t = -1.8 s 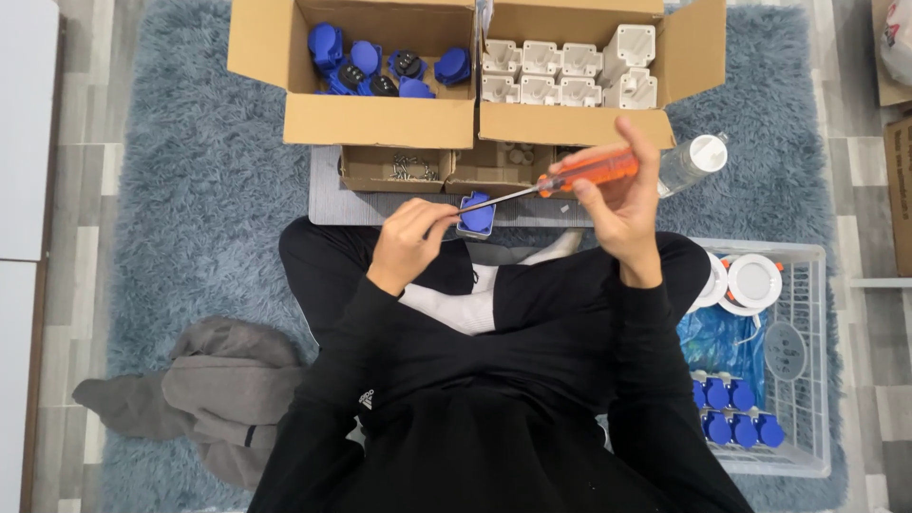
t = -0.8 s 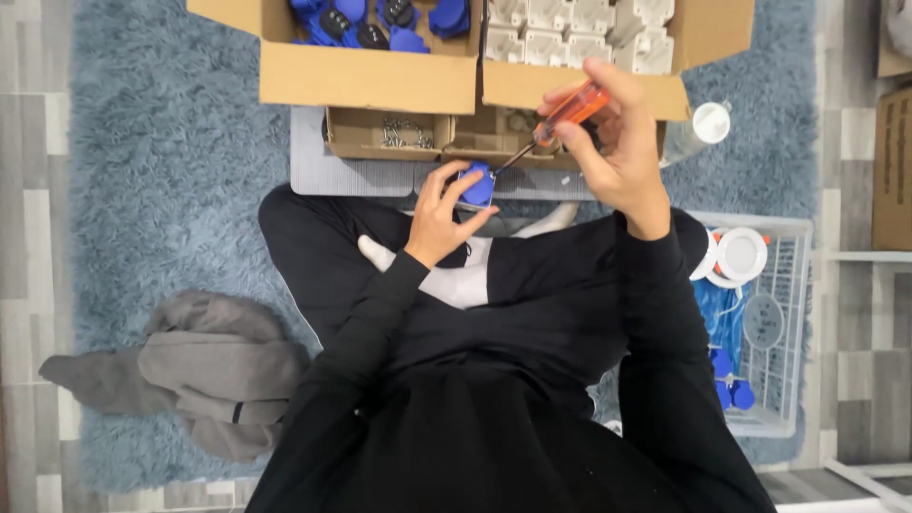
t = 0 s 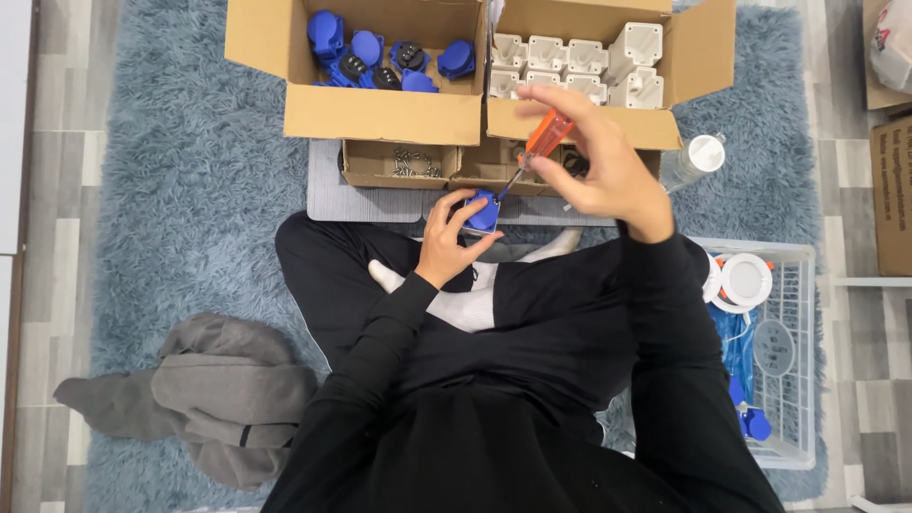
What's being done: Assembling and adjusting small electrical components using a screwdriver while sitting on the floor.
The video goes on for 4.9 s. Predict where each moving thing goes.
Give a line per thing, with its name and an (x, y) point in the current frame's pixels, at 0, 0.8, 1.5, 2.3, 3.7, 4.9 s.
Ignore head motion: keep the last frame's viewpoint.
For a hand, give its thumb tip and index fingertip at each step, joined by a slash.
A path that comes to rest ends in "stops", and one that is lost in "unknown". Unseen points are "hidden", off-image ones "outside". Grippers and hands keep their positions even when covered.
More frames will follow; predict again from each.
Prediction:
orange-handled screwdriver: (540, 144) (530, 156) (530, 162) (530, 165) (524, 161) (526, 171)
right hand: (536, 167)/(530, 92) (541, 169)/(517, 101) (527, 175)/(505, 114) (527, 182)/(510, 110) (485, 157)/(503, 106) (516, 185)/(504, 141)

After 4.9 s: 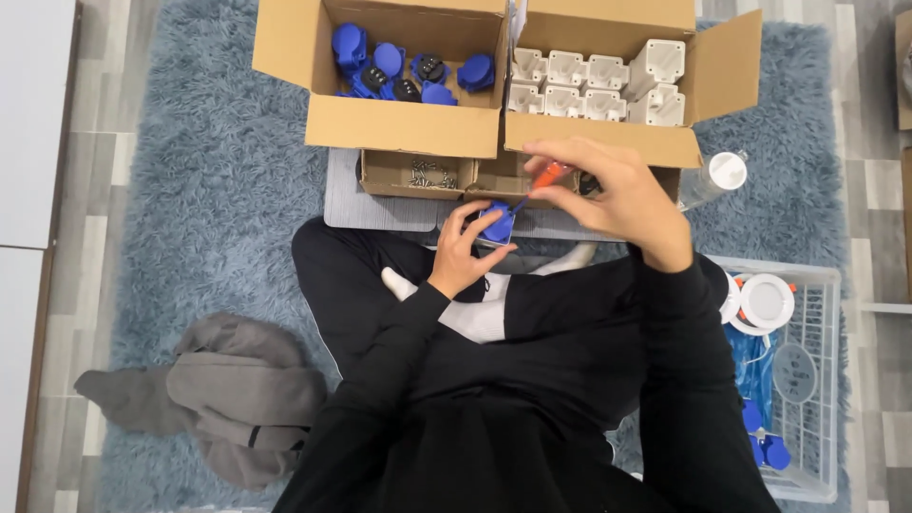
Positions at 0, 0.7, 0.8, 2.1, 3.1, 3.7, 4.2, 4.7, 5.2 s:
orange-handled screwdriver: (544, 180) (545, 180) (548, 176) (520, 175) (531, 164) (569, 206) (578, 215) (581, 224) (595, 213)
small metal screw: hidden hidden hidden hidden hidden (441, 187) (445, 201) (460, 221) (497, 240)
left hand: (514, 244)/(502, 210) (514, 245)/(501, 210) (514, 244)/(502, 211) (518, 246)/(505, 211) (500, 233)/(474, 199) (440, 188)/(445, 174) (444, 200)/(450, 190) (456, 219)/(462, 214) (495, 246)/(500, 230)
right hand: (534, 192)/(524, 149) (546, 192)/(532, 141) (529, 183)/(534, 132) (521, 182)/(547, 154) (534, 171)/(568, 152) (587, 207)/(625, 193) (597, 219)/(637, 202) (603, 224)/(643, 201) (611, 208)/(674, 158)

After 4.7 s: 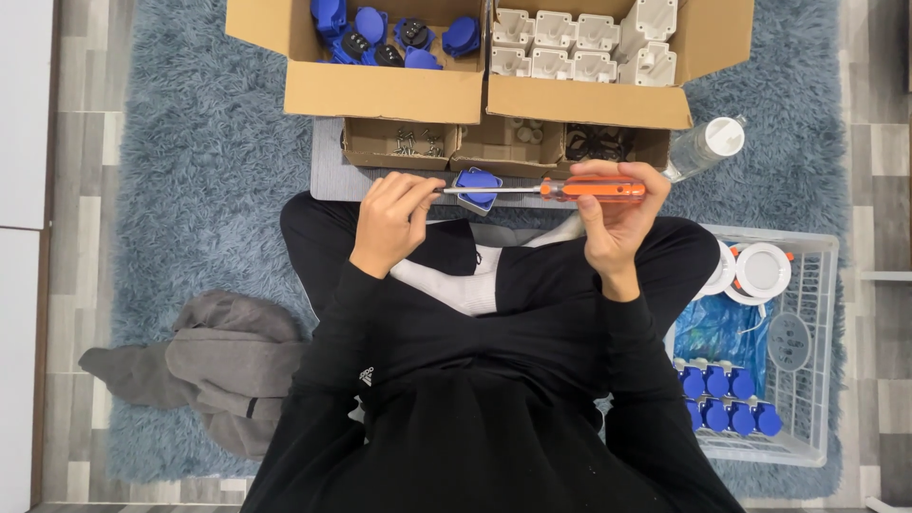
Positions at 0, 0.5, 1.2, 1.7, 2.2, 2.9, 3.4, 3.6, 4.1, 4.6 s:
orange-handled screwdriver: (561, 190) (574, 177) (560, 139) (543, 124) (530, 138) (531, 132) (526, 139) (527, 139) (531, 135) (524, 142)
small metal screw: (442, 190) (480, 210) (499, 178) (494, 180) hidden hidden hidden hidden hidden hidden
left hand: (437, 187)/(444, 182) (477, 215)/(482, 199) (496, 212)/(477, 177) (495, 213)/(477, 178) (497, 215)/(479, 180) (494, 215)/(477, 180) (494, 215)/(476, 179) (493, 215)/(476, 179) (494, 215)/(477, 178) (493, 213)/(486, 182)
right hand: (584, 190)/(625, 164) (591, 172)/(654, 116) (562, 142)/(598, 87) (529, 132)/(547, 70) (540, 146)/(521, 82) (539, 153)/(528, 79) (495, 125)/(522, 82) (540, 162)/(505, 93) (498, 127)/(515, 85) (521, 164)/(499, 98)

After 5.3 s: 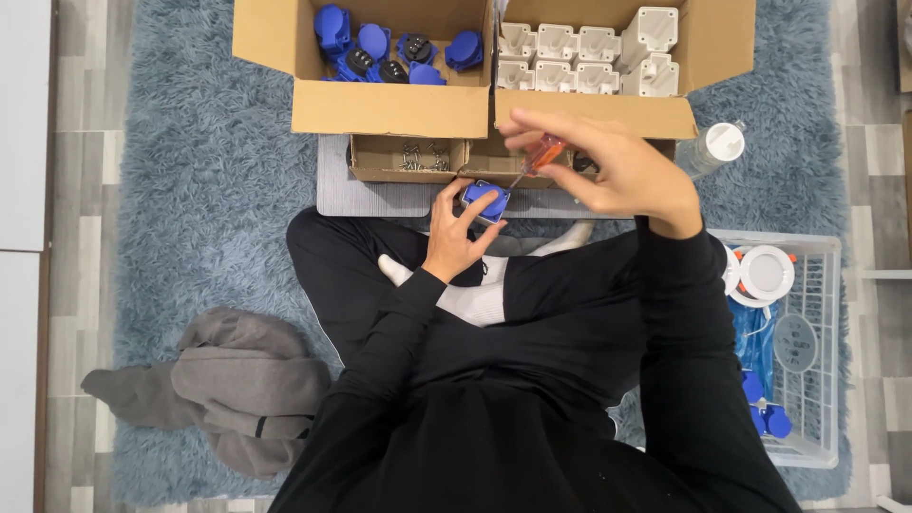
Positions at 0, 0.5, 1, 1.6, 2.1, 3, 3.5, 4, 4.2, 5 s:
orange-handled screwdriver: (537, 157) (539, 150) (540, 145) (539, 154) (535, 146) (540, 153) (546, 154) (512, 142) (486, 147) (552, 160)
left hand: (504, 222)/(497, 192) (502, 222)/(493, 191) (500, 222)/(493, 191) (504, 221)/(496, 192) (501, 223)/(494, 192) (503, 223)/(494, 193) (503, 224)/(495, 194) (504, 221)/(497, 194) (502, 222)/(496, 188) (445, 189)/(419, 160)
right hand: (547, 169)/(514, 112) (511, 131)/(530, 90) (522, 151)/(524, 100) (534, 169)/(523, 118) (520, 151)/(524, 99) (546, 164)/(526, 113) (528, 163)/(550, 104) (506, 146)/(537, 113) (478, 154)/(496, 128) (577, 163)/(610, 143)

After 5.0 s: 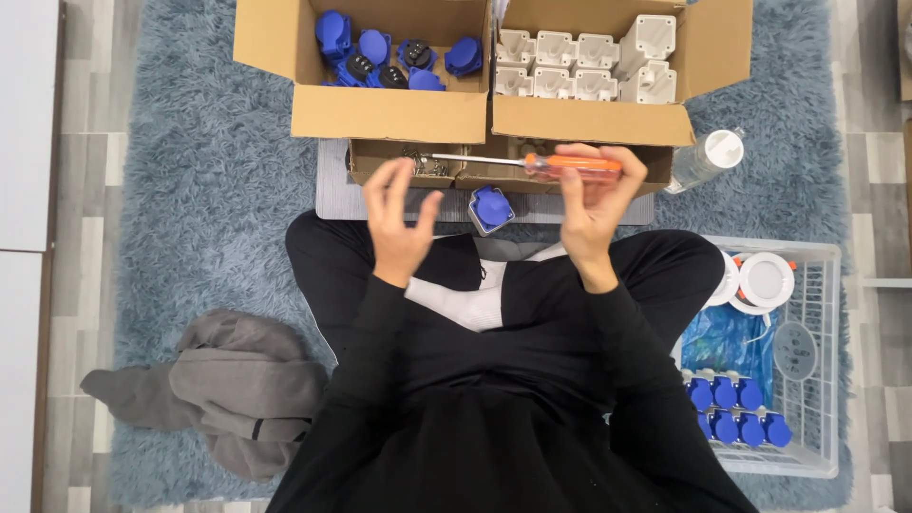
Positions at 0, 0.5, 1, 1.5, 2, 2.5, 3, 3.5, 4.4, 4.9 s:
orange-handled screwdriver: (547, 164) (565, 190) (567, 198) (559, 203) (518, 217) (464, 222) (428, 176) (455, 155) (469, 166) (469, 170)
small metal screw: (426, 155) (436, 182) (438, 190) (428, 193) (432, 237) hidden hidden hidden hidden hidden
left hand: (440, 191)/(415, 162) (437, 188)/(434, 165) (426, 192)/(429, 182) (415, 195)/(421, 186) (485, 237)/(472, 196) (479, 229)/(475, 194) (451, 186)/(405, 148) (478, 174)/(447, 122) (482, 169)/(489, 133) (478, 172)/(485, 137)
right hand: (572, 167)/(605, 148) (589, 190)/(623, 172) (598, 198)/(629, 181) (584, 204)/(618, 187) (521, 221)/(555, 178) (488, 238)/(511, 186) (483, 232)/(496, 199) (483, 230)/(498, 198) (474, 235)/(491, 205) (473, 235)/(489, 205)

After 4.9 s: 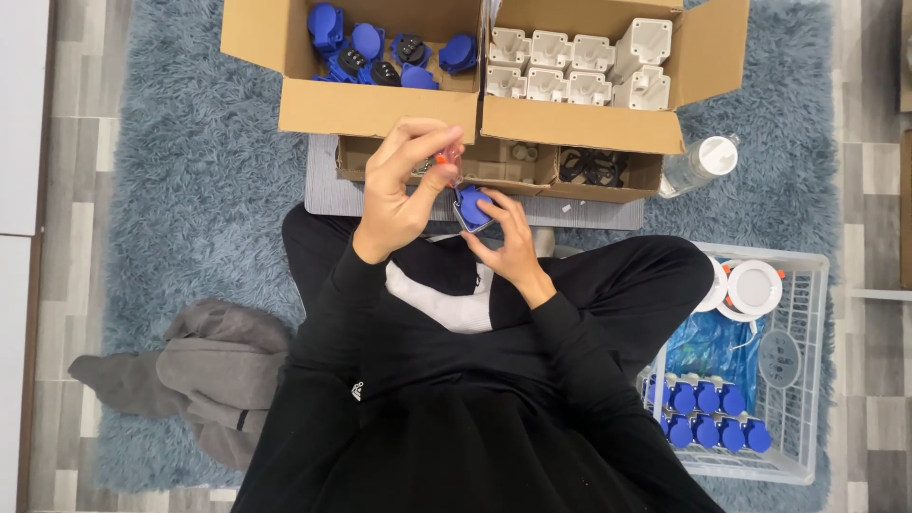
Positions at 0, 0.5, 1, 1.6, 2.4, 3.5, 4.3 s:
left hand: (457, 165)/(464, 129) (440, 156)/(457, 125) (442, 166)/(463, 131) (462, 177)/(467, 133) (450, 172)/(470, 133) (480, 187)/(470, 143) (477, 188)/(471, 141)

